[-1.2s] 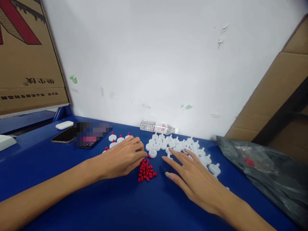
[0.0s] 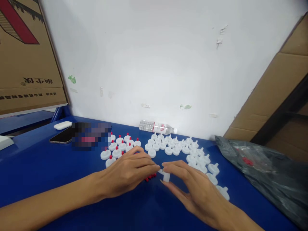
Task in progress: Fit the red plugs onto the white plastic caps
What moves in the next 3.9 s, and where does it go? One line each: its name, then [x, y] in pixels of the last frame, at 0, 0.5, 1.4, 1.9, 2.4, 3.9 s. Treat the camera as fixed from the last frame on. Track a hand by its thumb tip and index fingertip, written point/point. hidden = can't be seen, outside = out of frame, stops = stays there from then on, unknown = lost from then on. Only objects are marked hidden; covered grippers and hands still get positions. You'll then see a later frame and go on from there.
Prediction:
white plastic cap: [166, 176] [167, 180] [143, 148] [141, 148] [138, 152] [138, 151]
small red plug: hidden [156, 175] [143, 152] [138, 144] hidden hidden
left hand: [149, 168]/[161, 170] [153, 176]/[154, 183] [141, 146]/[142, 148] [138, 146]/[139, 147] [139, 147]/[140, 146] [136, 154]/[138, 160]
right hand: [170, 182]/[164, 170] [171, 190]/[170, 184] [173, 179]/[166, 167] [171, 179]/[162, 172] [169, 179]/[161, 172] [173, 166]/[171, 151]

